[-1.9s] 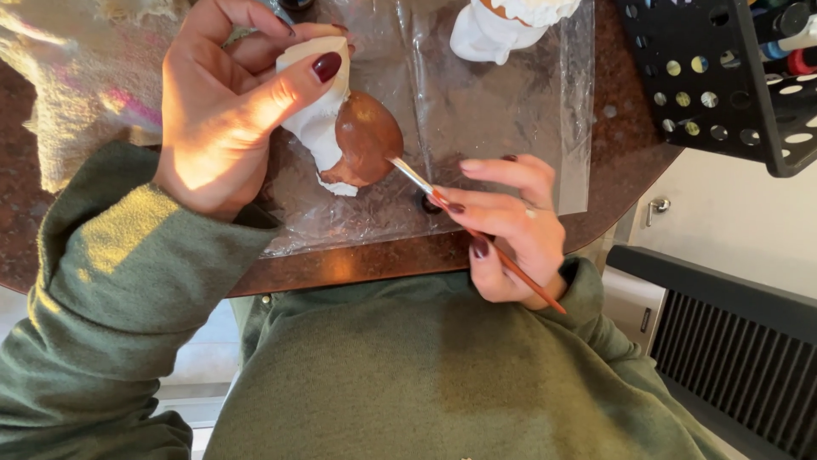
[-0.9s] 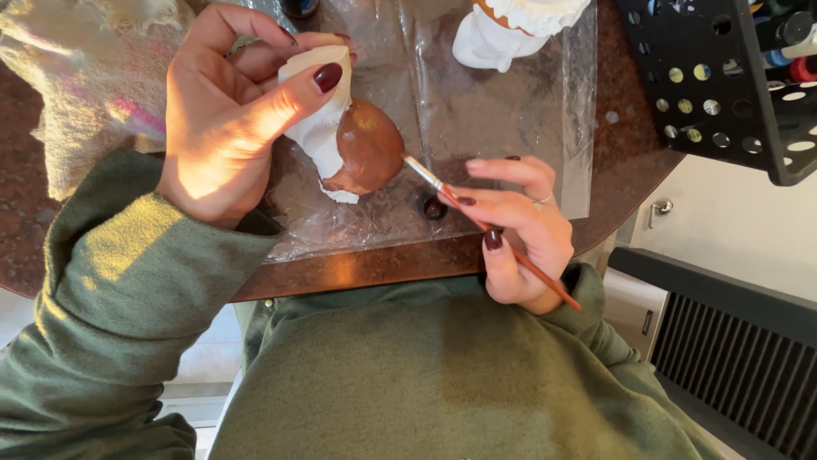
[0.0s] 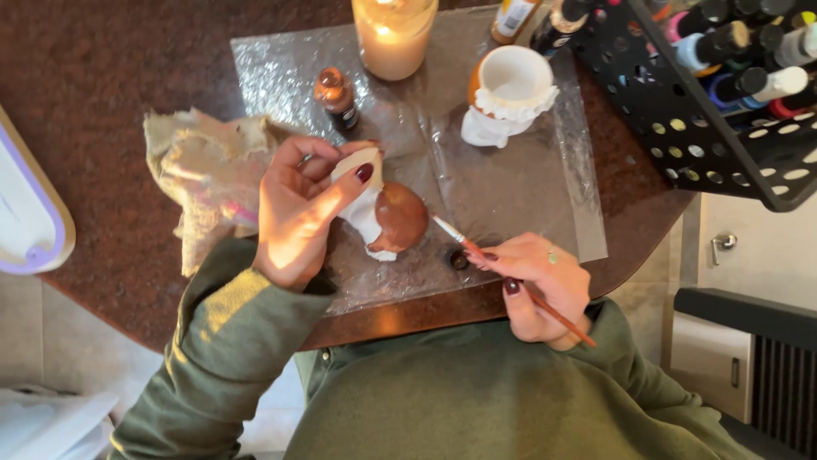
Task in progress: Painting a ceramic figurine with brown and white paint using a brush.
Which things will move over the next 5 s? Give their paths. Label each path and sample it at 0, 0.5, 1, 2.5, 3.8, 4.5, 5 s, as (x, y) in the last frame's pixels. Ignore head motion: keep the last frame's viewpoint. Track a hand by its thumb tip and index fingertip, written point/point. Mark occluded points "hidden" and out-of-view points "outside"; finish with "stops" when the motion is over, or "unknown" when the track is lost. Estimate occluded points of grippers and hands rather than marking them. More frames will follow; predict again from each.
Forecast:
white ceramic figurine with brown hair: (380, 210) (388, 201) (394, 208) (412, 224) (413, 222) (413, 230) (412, 229)
paintbrush with red-brown handle: (513, 281) (512, 277) (608, 253) (612, 221) (610, 206) (629, 225) (590, 231)
left hand: (358, 177)/(336, 155) (361, 167)/(343, 147) (354, 163)/(339, 145) (361, 175)/(392, 177) (365, 171)/(401, 174) stops
right hand: (508, 273)/(497, 259) (506, 271)/(502, 262) (572, 247)/(577, 245) (533, 237)/(520, 239) (553, 213)/(536, 220) (578, 229)/(567, 222) (538, 244)/(523, 238)

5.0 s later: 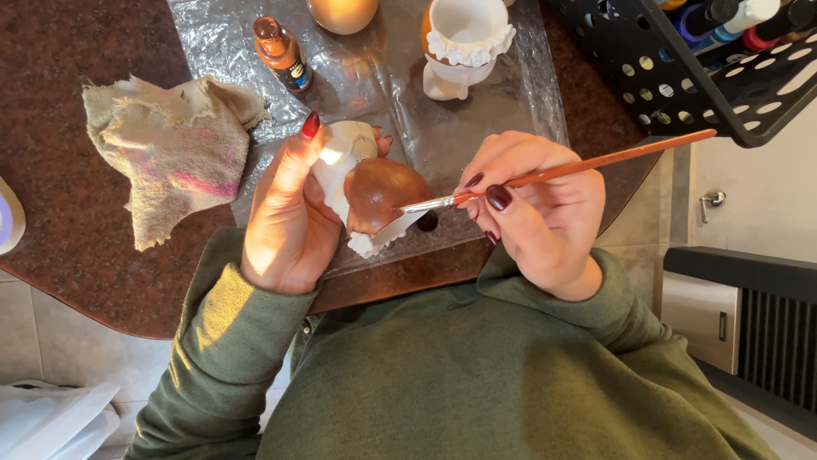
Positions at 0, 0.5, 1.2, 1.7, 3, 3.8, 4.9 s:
white ceramic figurine with brown hair: (370, 187) (370, 186) (368, 185) (368, 184) (359, 186) (350, 196) (347, 192)
paintbrush with red-brown handle: (555, 171) (565, 167) (573, 162) (568, 169) (583, 161) (570, 224) (575, 211)
left hand: (300, 127)/(358, 130) (301, 126)/(357, 129) (300, 124)/(359, 127) (301, 126)/(357, 127) (285, 124)/(356, 127) (270, 125)/(356, 125) (264, 123)/(346, 119)
right hand: (500, 190)/(484, 185) (509, 180)/(497, 184) (523, 176)/(508, 178) (518, 182)/(504, 181) (547, 171)/(535, 169) (521, 227)/(519, 214) (536, 215)/(526, 203)

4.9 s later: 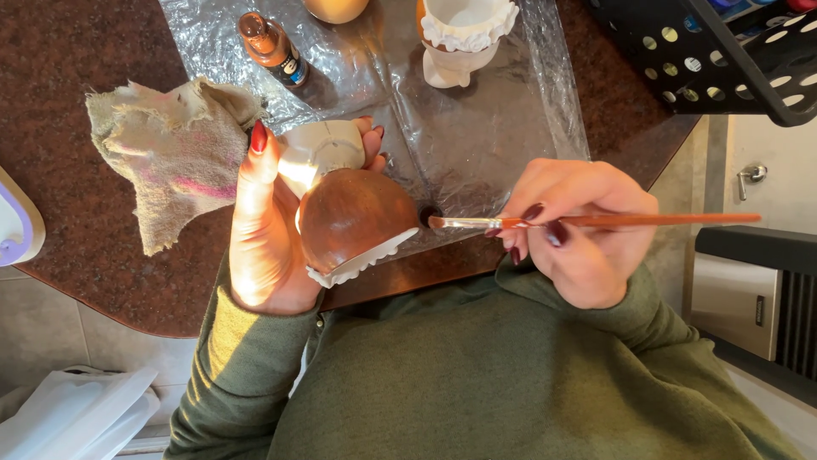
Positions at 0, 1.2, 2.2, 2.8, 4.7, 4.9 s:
white ceramic figurine with brown hair: (347, 202) (327, 174) (331, 172) (334, 181) stops
paintbrush with red-brown handle: (594, 220) (471, 268) (469, 267) (494, 249) (472, 272) (473, 274)
left hand: (253, 137)/(344, 123) (308, 145)/(244, 134) (320, 141)/(254, 134) (328, 157)/(259, 142) (336, 158)/(258, 144) (335, 157)/(259, 143)
right hand: (549, 224)/(538, 211) (456, 248)/(451, 245) (453, 249)/(446, 244) (471, 227)/(457, 219) (450, 240)/(429, 234) (454, 250)/(433, 240)

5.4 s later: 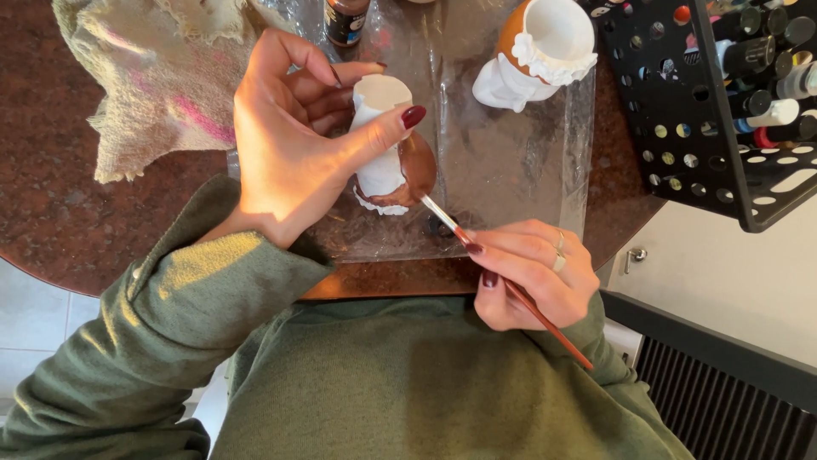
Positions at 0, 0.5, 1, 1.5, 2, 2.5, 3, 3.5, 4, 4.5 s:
white ceramic figurine with brown hair: (391, 147) (389, 148) (392, 150) (394, 150) (395, 145) (385, 148) (386, 145) (407, 161) (405, 151) (419, 67)
paintbrush with red-brown handle: (504, 280) (501, 283) (530, 268) (565, 243) (585, 222) (574, 222) (632, 227) (548, 260) (561, 266) (755, 244)
left hand: (400, 120)/(328, 79) (397, 118)/(327, 79) (399, 118)/(329, 79) (399, 119)/(330, 79) (433, 170)/(364, 125) (428, 174)/(371, 97) (386, 180)/(403, 81) (370, 185)/(372, 137) (358, 171)/(357, 135) (356, 123)/(388, 75)
right hand: (488, 254)/(483, 246) (491, 259)/(485, 248) (506, 245)/(498, 236) (551, 230)/(541, 216) (570, 209)/(577, 195) (552, 202)/(564, 191) (570, 212)/(575, 203) (496, 246)/(496, 237) (505, 247)/(505, 241) (748, 236)/(742, 230)

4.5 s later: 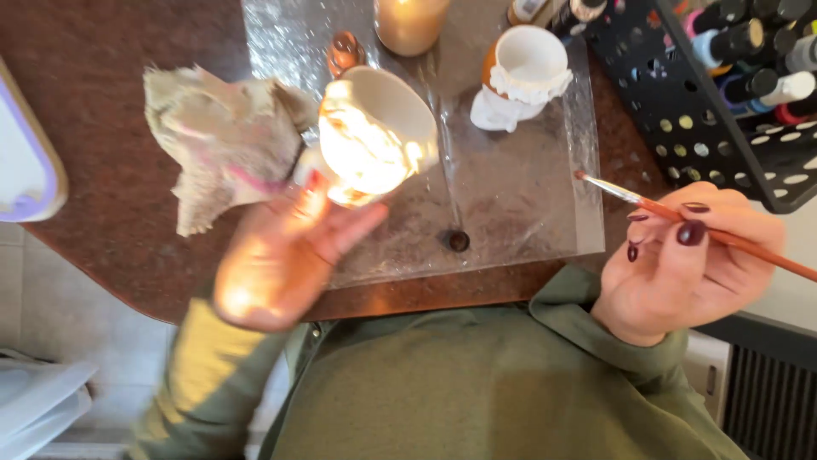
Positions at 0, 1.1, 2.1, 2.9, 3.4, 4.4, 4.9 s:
white ceramic figurine with brown hair: (370, 138) (459, 204) (441, 243) (446, 206) (434, 200) stops
paintbrush with red-brown handle: (700, 227) (595, 238) (593, 208) (626, 329) (572, 355) (553, 344) (555, 345)
left hand: (323, 188)/(353, 146) (461, 291)/(375, 158) (411, 227)/(421, 200) (371, 231)/(407, 227) (374, 234)/(404, 224) (374, 228)/(405, 222) (375, 225)/(406, 220)
right hand: (689, 221)/(688, 217) (460, 255)/(544, 226) (482, 271)/(537, 227) (724, 366)/(697, 320) (544, 317)/(551, 313) (525, 305)/(529, 296) (520, 305)/(528, 295)

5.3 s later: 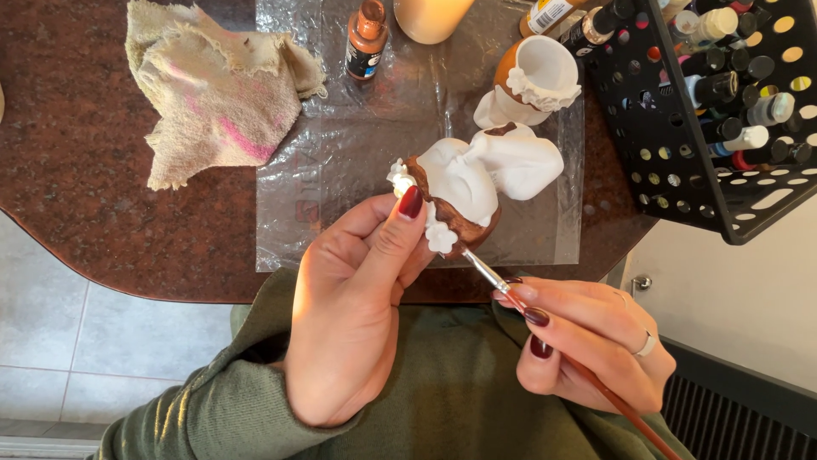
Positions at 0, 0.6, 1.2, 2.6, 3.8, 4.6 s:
white ceramic figurine with brown hair: (475, 183) (474, 180) (469, 172) (445, 143) (449, 142) (481, 187)
paintbrush with red-brown handle: (572, 359) (563, 359) (557, 353) (518, 340) (532, 342) (558, 375)
left hand: (407, 206)/(437, 205) (404, 207)/(433, 203) (401, 201)/(429, 198) (389, 190)/(407, 180) (391, 186)/(411, 171) (408, 218)/(428, 200)
right hand: (546, 317)/(554, 308) (539, 317)/(545, 306) (532, 317)/(542, 308) (499, 298)/(504, 282) (512, 298)/(515, 281) (531, 326)/(537, 314)

